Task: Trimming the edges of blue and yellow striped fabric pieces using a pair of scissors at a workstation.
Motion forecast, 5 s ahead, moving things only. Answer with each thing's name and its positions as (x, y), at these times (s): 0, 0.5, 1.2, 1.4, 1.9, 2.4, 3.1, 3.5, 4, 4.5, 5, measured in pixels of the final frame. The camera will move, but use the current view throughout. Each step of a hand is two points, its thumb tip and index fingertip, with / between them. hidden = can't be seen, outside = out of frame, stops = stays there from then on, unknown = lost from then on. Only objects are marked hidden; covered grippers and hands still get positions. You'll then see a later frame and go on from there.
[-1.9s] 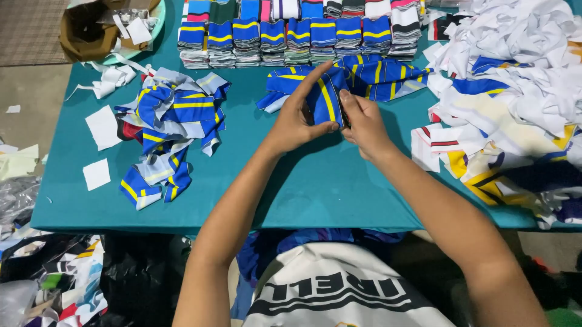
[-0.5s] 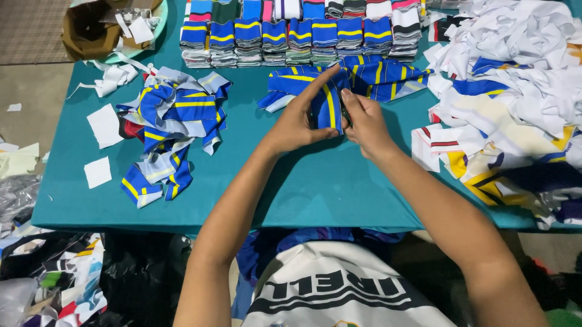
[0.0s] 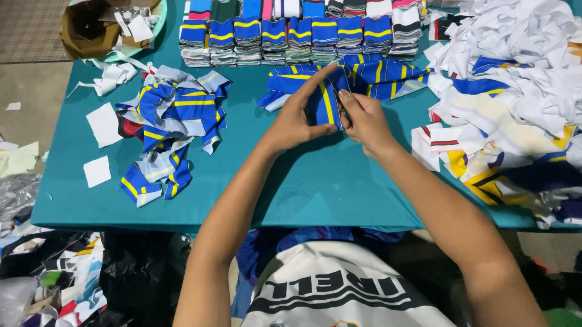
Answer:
blue and yellow striped fabric piece: (342, 80) (325, 71) (336, 82) (331, 80) (332, 85) (341, 79) stops
small red-handled scissors: (345, 116) (354, 89) (420, 71) (364, 88) (371, 80) (341, 102) (337, 118) stops
left hand: (338, 129)/(335, 62) (256, 61)/(242, 40) (310, 101)/(318, 95) (296, 92)/(308, 77) (311, 104)/(314, 80) (301, 87)/(311, 74) (316, 97)/(306, 57) (325, 108)/(314, 61) (328, 110)/(315, 60) (332, 113)/(323, 66) (332, 113)/(320, 64)
right hand: (342, 89)/(338, 113) (338, 105)/(352, 79) (414, 74)/(415, 57) (349, 95)/(359, 79) (352, 73)/(360, 75) (345, 85)/(339, 121) (334, 95)/(331, 132) (338, 92)/(333, 127) (338, 91)/(336, 124) stops

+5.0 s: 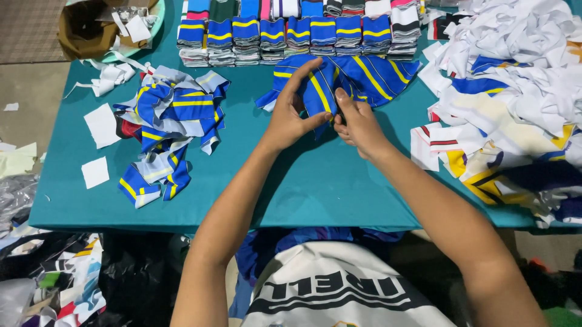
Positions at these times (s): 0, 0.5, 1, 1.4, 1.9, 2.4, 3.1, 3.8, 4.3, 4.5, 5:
blue and yellow striped fabric piece: (340, 79) (340, 79) (339, 79) (340, 79) (341, 79) (341, 78) (335, 85) (327, 89) (330, 89) (327, 88) (331, 85)
small red-handled scissors: (338, 114) (340, 113) (342, 114) (344, 114) (345, 113) (344, 112) (364, 93) (373, 84) (380, 75) (343, 101) (334, 117)
left hand: (332, 113)/(320, 63) (334, 114)/(320, 62) (337, 119)/(326, 64) (339, 126)/(331, 62) (340, 131)/(333, 63) (338, 132)/(334, 63) (295, 75)/(300, 65) (295, 86)/(305, 77) (311, 93)/(307, 69) (315, 100)/(308, 62) (320, 104)/(312, 61)
right hand: (338, 91)/(339, 122) (339, 90)/(342, 122) (339, 90)/(346, 120) (339, 86)/(341, 121) (341, 86)/(340, 119) (341, 86)/(341, 119) (338, 99)/(360, 83) (352, 94)/(370, 75) (366, 67)/(378, 56) (346, 81)/(334, 116) (333, 93)/(332, 128)

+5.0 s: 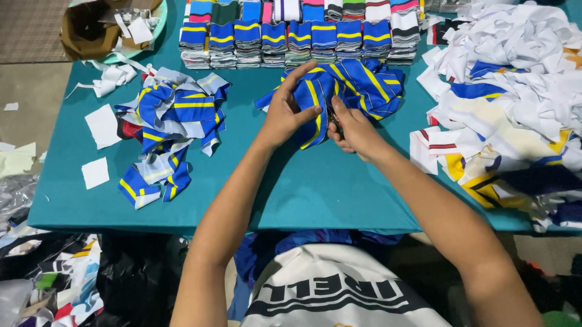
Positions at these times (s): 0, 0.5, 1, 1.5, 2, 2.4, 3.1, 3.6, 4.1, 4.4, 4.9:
blue and yellow striped fabric piece: (333, 89) (333, 88) (332, 88) (333, 89) (333, 90) (333, 90) (329, 90) (326, 78) (327, 82) (329, 82) (336, 85)
small red-handled scissors: (335, 120) (336, 117) (336, 115) (338, 115) (340, 116) (341, 115) (345, 105) (384, 76) (371, 82) (386, 81) (387, 79)
left hand: (322, 107)/(314, 64) (328, 109)/(315, 63) (330, 111)/(316, 63) (332, 114)/(320, 64) (335, 121)/(325, 66) (334, 126)/(329, 69) (321, 106)/(307, 57) (282, 72)/(284, 52) (293, 79)/(296, 60) (302, 88)/(306, 66) (305, 95)/(317, 85)
right hand: (334, 96)/(333, 131) (337, 94)/(337, 126) (337, 94)/(338, 125) (338, 95)/(342, 125) (341, 93)/(343, 124) (341, 92)/(342, 125) (345, 88)/(342, 117) (374, 68)/(374, 65) (366, 88)/(367, 78) (383, 80)/(377, 68) (383, 90)/(375, 73)

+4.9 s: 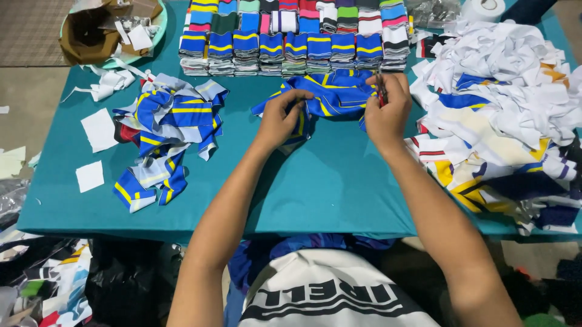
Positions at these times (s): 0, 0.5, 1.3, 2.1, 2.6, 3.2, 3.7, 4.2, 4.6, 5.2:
small red-handled scissors: (380, 90) (377, 94) (372, 94) (364, 96) (386, 86) (363, 94) (364, 94) (357, 101) (331, 124) (333, 123)
left hand: (301, 104)/(313, 94) (302, 104)/(317, 98) (304, 106)/(317, 100) (306, 105)/(318, 101) (300, 101)/(311, 91) (297, 102)/(311, 87) (299, 104)/(313, 85) (307, 105)/(306, 69) (314, 106)/(305, 64) (326, 114)/(313, 66)
right hand: (376, 100)/(368, 84) (376, 98)/(364, 94) (369, 98)/(357, 96) (366, 102)/(352, 97) (380, 80)/(373, 77) (354, 87)/(356, 84) (357, 86)/(357, 83) (339, 96)/(343, 92) (332, 104)/(329, 127) (332, 105)/(334, 124)

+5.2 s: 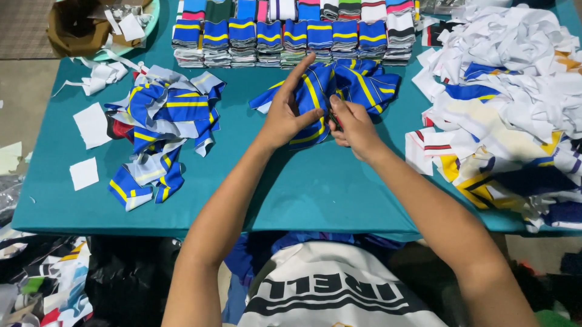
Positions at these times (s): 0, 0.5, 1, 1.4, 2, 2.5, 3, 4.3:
left hand: (325, 108)/(312, 57) (325, 109)/(313, 58) (326, 111)/(312, 57) (330, 117)/(319, 62) (316, 92)/(311, 63) (322, 103)/(309, 60) (323, 103)/(306, 58) (328, 109)/(310, 60)

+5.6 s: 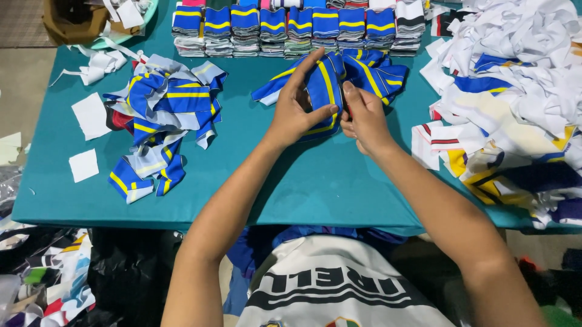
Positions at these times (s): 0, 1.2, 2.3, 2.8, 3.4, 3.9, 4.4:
blue and yellow striped fabric piece: (333, 82) (335, 83) (326, 85) (342, 82) (335, 88) (346, 80) (349, 82)
small red-handled scissors: (346, 105) (349, 108) (360, 88) (424, 62) (389, 67) (414, 55) (333, 109)
left hand: (337, 105)/(322, 52) (341, 115)/(331, 57) (280, 61)/(289, 52) (298, 72)/(308, 60) (303, 75)/(305, 57) (296, 69)/(306, 53) (311, 84)/(303, 50)
right hand: (345, 86)/(342, 104) (348, 83)/(347, 103) (335, 98)/(354, 70) (412, 56)/(414, 49) (370, 64)/(385, 53) (409, 46)/(418, 39) (333, 86)/(319, 122)

